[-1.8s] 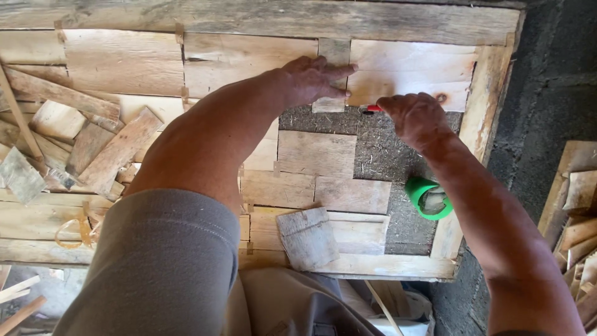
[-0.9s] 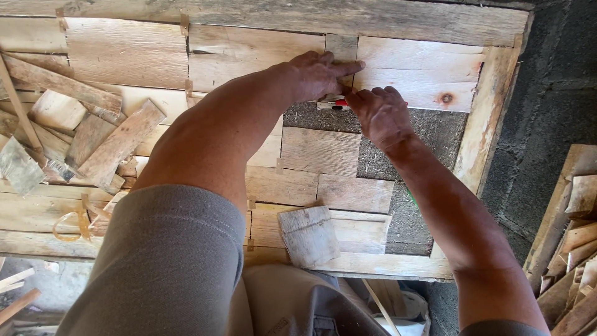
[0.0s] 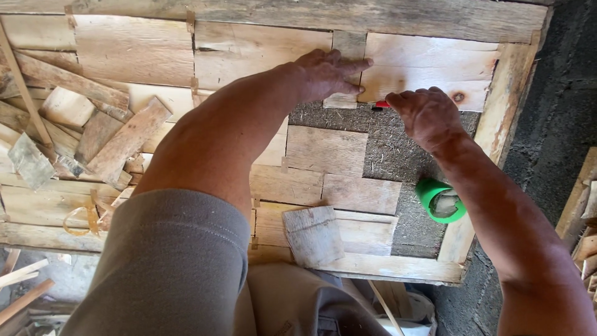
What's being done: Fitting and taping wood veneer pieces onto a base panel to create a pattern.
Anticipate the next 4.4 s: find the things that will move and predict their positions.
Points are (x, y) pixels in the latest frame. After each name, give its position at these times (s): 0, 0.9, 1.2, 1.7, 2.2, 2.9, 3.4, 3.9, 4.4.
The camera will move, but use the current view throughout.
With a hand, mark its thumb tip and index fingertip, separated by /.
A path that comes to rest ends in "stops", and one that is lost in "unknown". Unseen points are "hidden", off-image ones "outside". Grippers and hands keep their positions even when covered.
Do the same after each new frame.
red utility knife: (382, 105) (345, 112) (320, 150) (336, 141) (322, 123) (314, 120) (315, 115) (318, 120) (352, 169)
thin pale veneer offcut: hidden (328, 107) (314, 135) (287, 186) stops
left hand: (324, 87)/(362, 90) (324, 87)/(359, 91) (325, 88)/(363, 85) (319, 74)/(362, 86) (315, 72)/(362, 82) (318, 72)/(359, 81) (314, 79)/(359, 83) (320, 74)/(364, 79) (317, 76)/(366, 77)
right hand: (412, 113)/(394, 105) (346, 115)/(350, 107) (332, 141)/(339, 147) (338, 145)/(346, 118) (328, 132)/(335, 105) (326, 130)/(333, 106) (325, 125)/(334, 102) (327, 135)/(336, 111) (360, 166)/(363, 162)

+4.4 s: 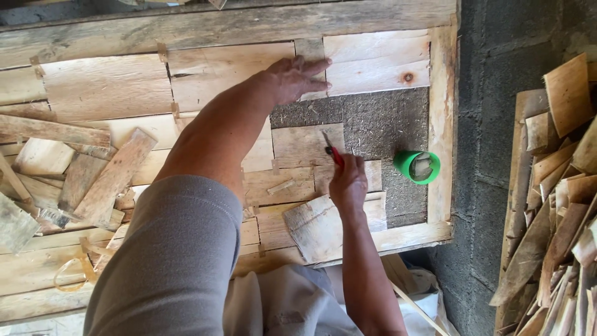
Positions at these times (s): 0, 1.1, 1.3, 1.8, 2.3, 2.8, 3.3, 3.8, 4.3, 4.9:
red utility knife: (335, 155) (360, 173) (360, 173) (360, 173) (354, 161) (390, 43) (372, 43) (370, 58) (358, 61) (358, 61)
left hand: (290, 88)/(332, 84) (288, 85)/(329, 83) (288, 82)/(327, 72) (276, 151)/(275, 123) (238, 240)/(231, 221) (227, 261)/(216, 247) (225, 270)/(210, 260) (223, 274)/(207, 265) (179, 249)/(166, 244) (153, 221)/(149, 222)
right hand: (339, 162)/(341, 159) (366, 189)/(376, 182) (364, 199)/(374, 190) (351, 181)/(363, 171) (349, 166)/(362, 164) (384, 62)/(397, 61) (366, 64)/(389, 55) (378, 76)/(395, 76) (318, 219)/(322, 207) (285, 246)/(291, 231)

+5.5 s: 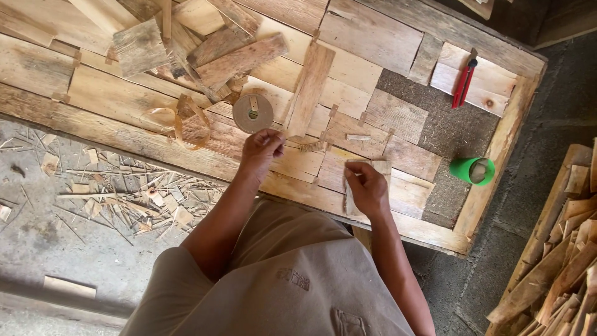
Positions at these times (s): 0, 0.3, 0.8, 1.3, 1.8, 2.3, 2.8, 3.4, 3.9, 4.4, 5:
short piece of brown paper tape: (292, 140) (332, 150) (385, 166) (476, 163) (481, 145) (483, 152) (490, 147) (480, 152) (490, 150) (486, 149) (492, 132)
left hand: (283, 136)/(283, 139) (326, 154)/(324, 157) (382, 164)/(377, 164) (471, 162)/(466, 160) (473, 142)/(472, 140) (480, 146)/(460, 123) (475, 136)/(456, 134) (480, 144)/(450, 132) (486, 146)/(487, 131) (486, 138)/(497, 128) (484, 130)/(484, 119)
right hand: (349, 173)/(350, 167) (350, 160)/(344, 151) (390, 166)/(387, 166) (480, 165)/(479, 162) (489, 150)/(496, 148) (488, 151)/(497, 152) (494, 153)/(506, 157) (486, 163)/(495, 161) (492, 152)/(507, 155) (488, 151)/(498, 155) (507, 136)/(512, 139)

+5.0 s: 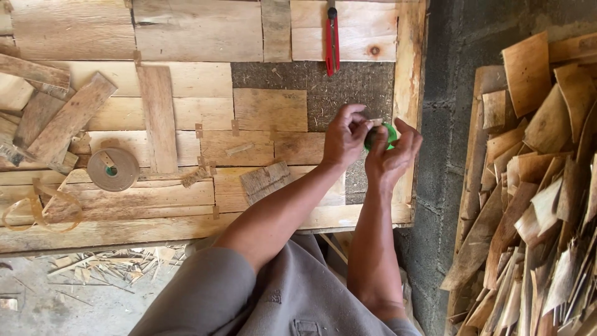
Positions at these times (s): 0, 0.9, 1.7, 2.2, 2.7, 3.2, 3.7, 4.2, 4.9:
short piece of brown paper tape: (375, 123) (275, 33) (263, 23) (264, 18) (262, 17) (263, 20) stops
left hand: (369, 121)/(364, 109) (275, 67)/(262, 40) (278, 63)/(267, 38) (278, 61)/(268, 38) (276, 59)/(265, 32) (275, 58)/(265, 30) (233, 38)/(202, 12) (167, 36)/(133, 15) (164, 37)/(136, 19)
right hand: (389, 126)/(396, 128) (277, 27)/(282, 25) (263, 17)/(268, 16) (267, 11)/(270, 7) (258, 13)/(282, 5) (265, 20)/(284, 3) (268, 24)/outside stops

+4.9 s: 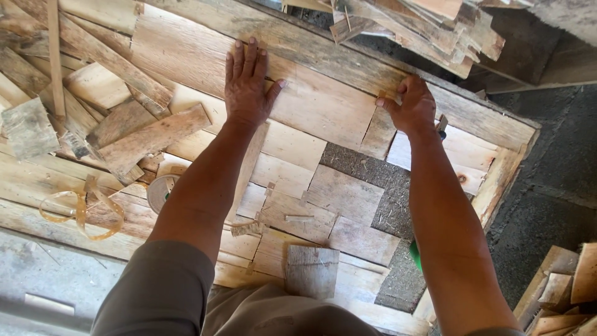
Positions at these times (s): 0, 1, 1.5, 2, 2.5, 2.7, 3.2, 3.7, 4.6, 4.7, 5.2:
short piece of brown paper tape: (381, 100) (384, 88) stops
short piece of brown paper tape: (170, 184) (170, 184) (170, 184) (170, 184) (170, 184) (170, 184) (157, 170) (152, 168) (288, 255) (308, 261) (398, 262)
left hand: (285, 79)/(262, 47) (293, 86)/(250, 41) (294, 83)/(250, 37) (246, 181)/(243, 174) (157, 238)/(156, 238) (152, 197)/(152, 198) (164, 170)/(153, 165) (156, 169)/(148, 168) (277, 253)/(276, 250) (299, 262)/(297, 258) (398, 263)/(396, 261)
right hand: (376, 102)/(401, 92) (392, 90)/(406, 92) (381, 189)/(376, 187) (307, 274)/(312, 267) (255, 260)/(257, 254) (242, 270)/(245, 262) (256, 281)/(260, 273) (258, 281)/(261, 272) (297, 278)/(299, 259) (313, 279)/(314, 261) (404, 270)/(406, 266)

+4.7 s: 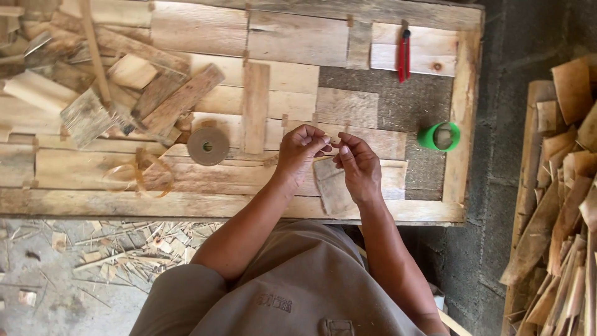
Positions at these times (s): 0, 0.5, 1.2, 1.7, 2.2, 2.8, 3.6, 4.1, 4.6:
short piece of brown paper tape: (334, 140) (415, 131) (444, 117) (444, 118) (448, 112) (446, 109) (385, 87) (295, 42) (250, 3)
left hand: (326, 138)/(323, 137) (414, 128)/(412, 127) (445, 113)/(425, 100) (444, 108)/(412, 102) (448, 108)/(442, 93) (444, 103)/(450, 91) (385, 87)/(381, 85) (183, 58)/(189, 50) (178, 68)/(176, 51)
right hand: (342, 147)/(339, 136) (421, 132)/(422, 129) (448, 120)/(463, 116) (456, 125)/(470, 120) (456, 113)/(473, 109) (448, 112)/(458, 113) (392, 83)/(392, 86) (299, 37)/(301, 41) outside/(257, 0)

